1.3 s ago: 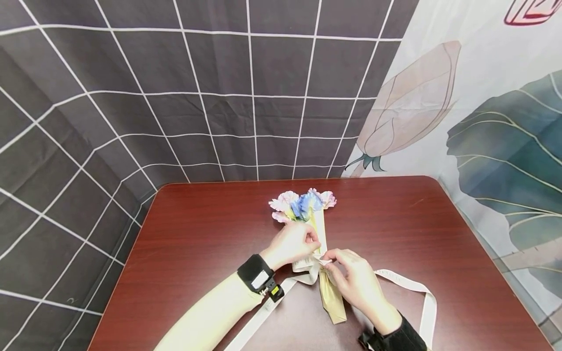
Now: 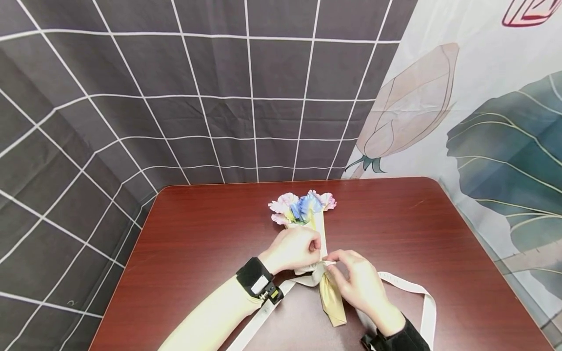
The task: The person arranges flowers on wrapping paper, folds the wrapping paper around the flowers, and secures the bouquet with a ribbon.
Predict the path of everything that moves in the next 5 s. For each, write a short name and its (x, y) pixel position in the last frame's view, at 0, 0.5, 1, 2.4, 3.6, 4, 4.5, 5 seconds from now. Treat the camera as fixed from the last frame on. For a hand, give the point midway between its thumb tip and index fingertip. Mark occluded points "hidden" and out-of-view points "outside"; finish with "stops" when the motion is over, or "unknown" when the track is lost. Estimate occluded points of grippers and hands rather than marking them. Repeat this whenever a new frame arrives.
left hand: (319, 254) (305, 247) (298, 252) (270, 268) (263, 266) (266, 260) (282, 258) unknown
right hand: (331, 266) (350, 257) (356, 256) (376, 247) (380, 253) (374, 252) (341, 256) unknown

